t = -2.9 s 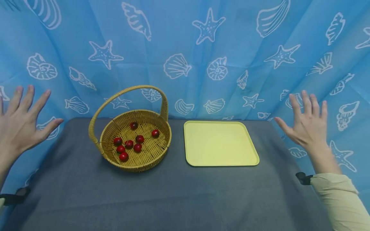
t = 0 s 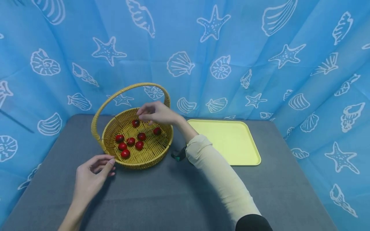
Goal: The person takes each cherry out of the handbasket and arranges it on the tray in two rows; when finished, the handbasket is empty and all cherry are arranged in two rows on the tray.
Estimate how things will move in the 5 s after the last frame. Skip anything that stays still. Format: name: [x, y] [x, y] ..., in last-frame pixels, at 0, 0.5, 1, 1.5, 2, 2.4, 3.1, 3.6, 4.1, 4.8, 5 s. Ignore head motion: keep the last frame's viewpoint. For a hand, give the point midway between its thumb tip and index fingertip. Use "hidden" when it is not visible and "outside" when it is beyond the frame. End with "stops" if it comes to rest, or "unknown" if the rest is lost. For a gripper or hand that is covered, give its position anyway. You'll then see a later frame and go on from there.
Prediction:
dark red cherry: [136, 123] [136, 123] [136, 123] [136, 123] [133, 124] [132, 124] [133, 124] [133, 119] [142, 124] [177, 124] [186, 124]
right hand: [142, 117] [136, 115] [136, 118] [138, 122] [137, 124] [136, 126] [135, 124] [135, 120] [143, 125] [180, 126] [189, 126]

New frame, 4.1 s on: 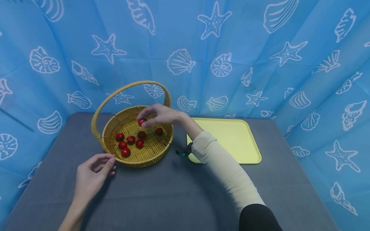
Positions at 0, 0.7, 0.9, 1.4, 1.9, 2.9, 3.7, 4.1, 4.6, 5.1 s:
dark red cherry: [142, 122] [178, 123] [187, 122] [203, 121] [208, 121] [198, 126] stops
right hand: [143, 123] [180, 125] [189, 124] [205, 122] [210, 122] [200, 127] [201, 122] [195, 118] [173, 119] [154, 123]

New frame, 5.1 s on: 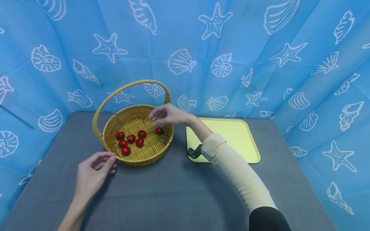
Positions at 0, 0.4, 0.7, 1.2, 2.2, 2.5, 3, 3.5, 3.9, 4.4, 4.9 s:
red cherry: [159, 130] [159, 130] [159, 130] [156, 131] [151, 138] [150, 133] [158, 126] [180, 118] [199, 115] [213, 118] [214, 123]
right hand: [154, 122] [150, 123] [149, 122] [150, 127] [154, 141] [152, 136] [159, 127] [183, 119] [202, 116] [214, 120] [216, 125]

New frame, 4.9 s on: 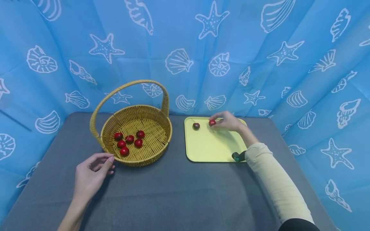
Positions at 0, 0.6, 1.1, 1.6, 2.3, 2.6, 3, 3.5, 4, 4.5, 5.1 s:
right hand: [214, 124] [213, 128] [214, 128] [214, 123] [194, 121] [182, 122] [165, 123] [143, 121] [135, 123] [139, 125] [142, 130]

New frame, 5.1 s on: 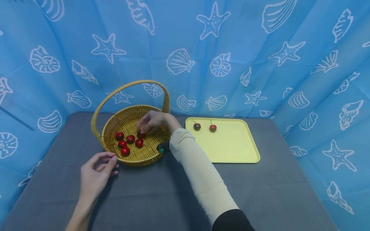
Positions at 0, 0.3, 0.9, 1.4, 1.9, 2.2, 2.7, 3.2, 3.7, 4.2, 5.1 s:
red cherry: [141, 134] [142, 134] [142, 135] [144, 129] [163, 122] [182, 119] [210, 119] [223, 122] [226, 127] stops
right hand: [143, 130] [145, 133] [144, 135] [146, 128] [166, 123] [186, 120] [213, 120] [225, 123] [229, 128] [228, 129] [226, 123]

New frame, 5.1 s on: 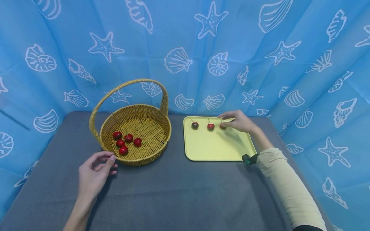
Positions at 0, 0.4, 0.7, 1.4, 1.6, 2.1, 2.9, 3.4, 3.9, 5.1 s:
red cherry: [137, 142] [137, 142] [137, 142] [137, 142] [137, 142] [137, 142] [137, 142] [137, 142] [137, 143] [141, 130]
right hand: [223, 121] [212, 119] [203, 118] [172, 122] [162, 123] [143, 124] [136, 130] [139, 137] [141, 142] [143, 131]

